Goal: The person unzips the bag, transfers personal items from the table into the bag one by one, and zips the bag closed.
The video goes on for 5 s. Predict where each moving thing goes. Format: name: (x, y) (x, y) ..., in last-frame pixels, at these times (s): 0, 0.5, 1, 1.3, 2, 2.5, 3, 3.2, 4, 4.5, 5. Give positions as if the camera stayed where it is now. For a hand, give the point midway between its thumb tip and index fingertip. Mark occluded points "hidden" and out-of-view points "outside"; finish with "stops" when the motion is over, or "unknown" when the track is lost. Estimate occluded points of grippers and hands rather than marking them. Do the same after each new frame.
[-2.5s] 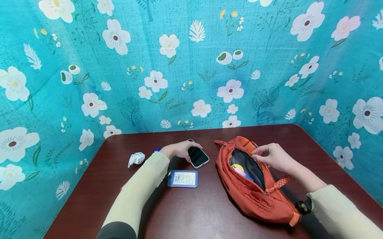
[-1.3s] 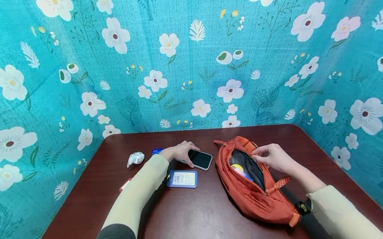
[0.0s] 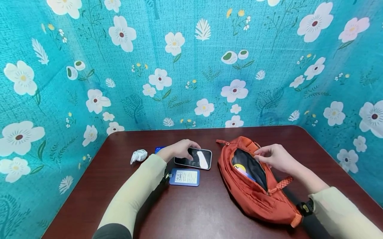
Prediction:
black smartphone in a pale case: (193, 158) (193, 159) (196, 156) (200, 153) (220, 156) (239, 163) (246, 165) (246, 167) (251, 172) stops
left hand: (200, 155) (198, 157) (200, 153) (202, 150) (221, 152) (237, 158) (245, 162) (247, 165) (251, 170) stops
right hand: (259, 157) (258, 157) (259, 156) (258, 157) (258, 157) (256, 156) (252, 154) stops

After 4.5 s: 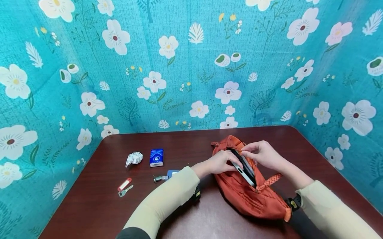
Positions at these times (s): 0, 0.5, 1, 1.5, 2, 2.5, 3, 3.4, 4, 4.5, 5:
blue ID badge holder: (172, 174) (172, 174) (172, 174) (172, 174) (172, 174) (172, 174) (172, 174) (172, 174) (181, 178) stops
left hand: (244, 169) (245, 171) (244, 164) (242, 159) (229, 161) (203, 162) (195, 165) (190, 173) (187, 177) stops

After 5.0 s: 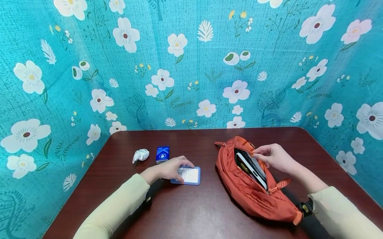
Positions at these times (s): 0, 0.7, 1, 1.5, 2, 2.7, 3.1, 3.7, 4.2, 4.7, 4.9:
blue ID badge holder: (186, 175) (187, 177) (192, 172) (210, 162) (230, 159) (246, 168) (251, 173) (254, 178) (251, 174) stops
left hand: (193, 175) (192, 172) (196, 168) (212, 159) (232, 155) (248, 165) (252, 168) (255, 174) (247, 166) (238, 157) (239, 157)

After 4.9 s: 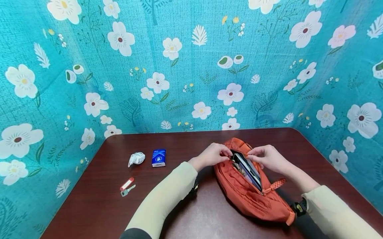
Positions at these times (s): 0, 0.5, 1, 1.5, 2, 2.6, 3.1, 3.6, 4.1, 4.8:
left hand: (234, 158) (234, 160) (240, 158) (237, 160) (235, 161) (234, 156) (232, 150) (231, 158) (233, 160) (235, 161)
right hand: (251, 157) (250, 157) (252, 157) (252, 157) (252, 158) (252, 157) (253, 157) (253, 156) (252, 156) (268, 162)

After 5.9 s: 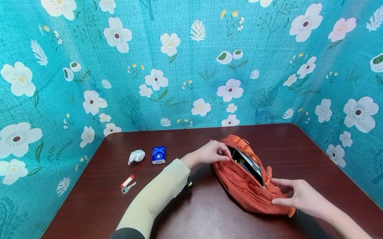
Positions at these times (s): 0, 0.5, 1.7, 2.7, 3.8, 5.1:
left hand: (234, 160) (232, 161) (256, 163) (255, 171) (247, 163) (233, 143)
right hand: (275, 190) (274, 187) (269, 185) (270, 184) (270, 184) (264, 191)

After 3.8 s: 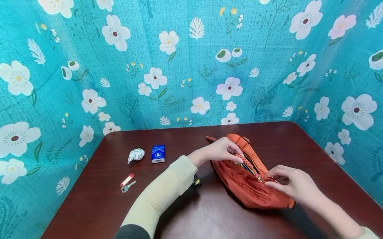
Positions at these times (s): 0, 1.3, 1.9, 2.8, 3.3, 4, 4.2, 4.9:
left hand: (246, 161) (232, 142) (219, 133) (213, 126) (216, 129) (217, 151) (218, 155) (220, 156)
right hand: (269, 182) (264, 189) (254, 173) (245, 161) (246, 160) (245, 160) (245, 160) (239, 154)

